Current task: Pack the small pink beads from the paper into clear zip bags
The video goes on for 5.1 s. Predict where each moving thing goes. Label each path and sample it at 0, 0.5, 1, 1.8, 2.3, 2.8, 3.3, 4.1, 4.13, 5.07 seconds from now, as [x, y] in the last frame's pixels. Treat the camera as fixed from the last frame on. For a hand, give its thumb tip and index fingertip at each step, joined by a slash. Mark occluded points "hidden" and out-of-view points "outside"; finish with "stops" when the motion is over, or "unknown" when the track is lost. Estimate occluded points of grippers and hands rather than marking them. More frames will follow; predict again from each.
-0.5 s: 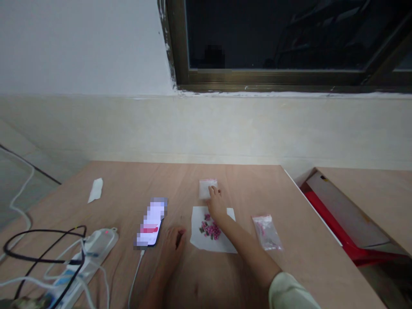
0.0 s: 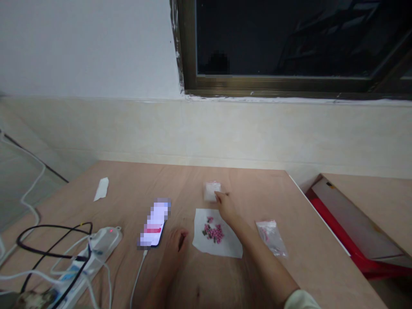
clear zip bag: [212, 191] [221, 196] [215, 233] [205, 244] [201, 244] [198, 240] [198, 238] [198, 235] [198, 235] [198, 241]
left hand: [186, 237]/[188, 236] [185, 236]/[187, 234] [204, 238]/[205, 240] [195, 245]/[194, 251] [195, 251]/[206, 238] [201, 253]/[198, 231] [201, 251]/[199, 230] [202, 245]/[199, 227] [203, 245]/[199, 227] [202, 254]/[198, 233]
right hand: [218, 197]/[213, 194] [233, 197]/[227, 199] [230, 227]/[228, 233] [215, 248]/[215, 253] [212, 246]/[213, 251] [221, 230]/[218, 228] stops

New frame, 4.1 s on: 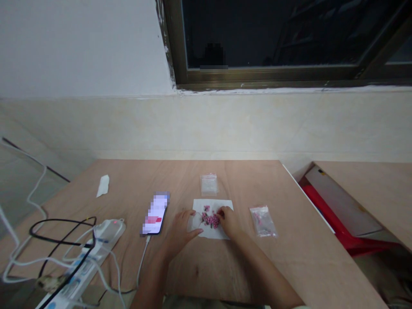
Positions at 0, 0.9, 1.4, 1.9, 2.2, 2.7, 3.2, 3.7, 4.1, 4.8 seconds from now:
clear zip bag: [195, 221] [195, 227] [196, 221] [195, 223] [197, 224] [197, 220] [191, 217] [194, 212] [195, 214] [182, 214]
left hand: [199, 229]/[196, 214] [199, 237]/[195, 220] [200, 229]/[196, 214] [200, 233]/[196, 217] [203, 231]/[199, 215] [203, 228]/[199, 212] [196, 224]/[190, 209] [199, 220]/[194, 206] [200, 217]/[197, 206] [181, 215]/[182, 213]
right hand: [218, 214]/[217, 215] [217, 215]/[215, 214] [217, 214]/[216, 215] [219, 213]/[218, 215] [206, 216]/[205, 218] [201, 220]/[199, 224] [209, 207]/[208, 206] [211, 206]/[211, 208] [197, 213]/[197, 213] [205, 206]/[205, 205]

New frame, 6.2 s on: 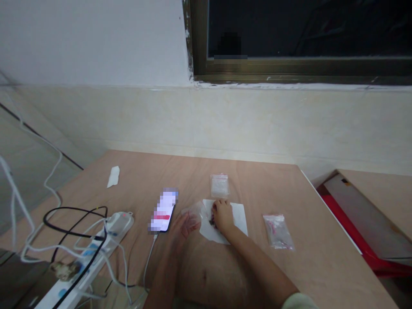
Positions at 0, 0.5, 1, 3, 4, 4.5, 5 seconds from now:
clear zip bag: [194, 216] [197, 220] [195, 217] [202, 224] [215, 224] [208, 219] [210, 224]
left hand: [189, 215]/[189, 213] [193, 219]/[194, 217] [191, 216]/[192, 214] [198, 221]/[200, 220] [209, 225]/[208, 223] [204, 220]/[201, 220] [205, 227]/[203, 226]
right hand: [215, 208]/[213, 207] [210, 212]/[208, 211] [220, 211]/[218, 209] [215, 217]/[212, 218] [227, 208]/[227, 204] [231, 232]/[230, 228] [235, 231]/[232, 231]

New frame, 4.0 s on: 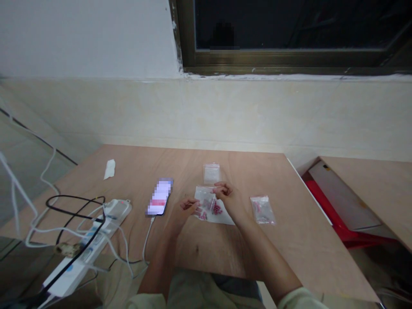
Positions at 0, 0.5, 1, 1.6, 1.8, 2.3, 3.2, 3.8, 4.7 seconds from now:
clear zip bag: [205, 203] [199, 200] [201, 204] [203, 203] [202, 201] [203, 206] [206, 200] [210, 208] [218, 197]
left hand: [200, 204]/[199, 203] [195, 200]/[193, 201] [196, 206]/[195, 206] [199, 206]/[199, 207] [199, 203]/[199, 204] [199, 209]/[199, 208] [198, 195]/[200, 196] [206, 203]/[208, 207] [190, 210]/[192, 214]
right hand: [215, 189]/[216, 187] [221, 212]/[220, 209] [224, 211]/[222, 211] [211, 193]/[208, 193] [210, 192]/[206, 192] [212, 198]/[208, 199] [213, 194]/[214, 198] [210, 202]/[212, 206] [223, 194]/[222, 202]

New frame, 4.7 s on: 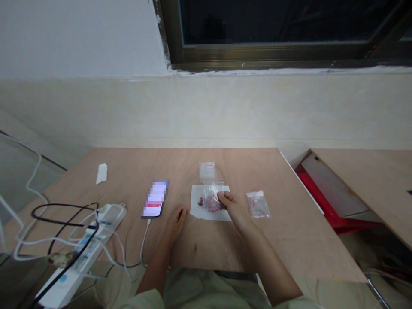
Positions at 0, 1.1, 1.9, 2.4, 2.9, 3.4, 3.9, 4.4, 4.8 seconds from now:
clear zip bag: [213, 196] [256, 201] stops
clear zip bag: [207, 170] [207, 170] [210, 171] [212, 206] [202, 205] [198, 207] [196, 208] [195, 206] [199, 210]
left hand: [186, 210]/[188, 214] [188, 210]/[189, 213] [185, 207]/[188, 207] [201, 209]/[202, 213] [201, 201]/[201, 207] [191, 209]/[202, 196] [200, 219]/[200, 201] [198, 217]/[199, 199] [204, 222]/[202, 202]
right hand: [218, 193]/[217, 201] [264, 195]/[269, 192] [221, 177]/[217, 176] [220, 203]/[224, 201] [205, 198]/[205, 204] [205, 209]/[205, 211] [214, 203]/[216, 206] [217, 209]/[215, 210] [211, 206]/[211, 207]

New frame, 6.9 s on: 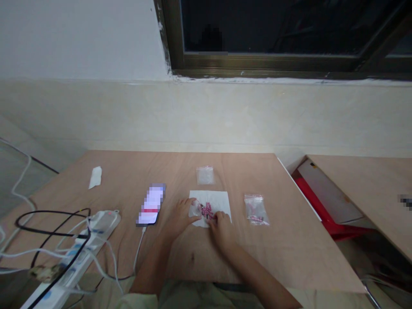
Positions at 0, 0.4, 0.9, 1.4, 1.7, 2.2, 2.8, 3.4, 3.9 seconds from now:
clear zip bag: [195, 209] [198, 214] [195, 211] [194, 212] [194, 214] [191, 207] [196, 209] [206, 205] [204, 209]
left hand: [200, 218]/[197, 201] [202, 222]/[201, 207] [199, 220]/[197, 203] [199, 222]/[197, 205] [199, 223]/[197, 207] [194, 216]/[191, 201] [200, 213]/[196, 201] [199, 200]/[200, 202] [202, 203]/[203, 206]
right hand: [212, 218]/[214, 219] [208, 210]/[207, 211] [215, 216]/[212, 216] [213, 217]/[213, 217] [213, 213]/[211, 214] [202, 207]/[201, 208] [199, 209]/[197, 209] [215, 199]/[216, 203] [208, 201]/[209, 205]

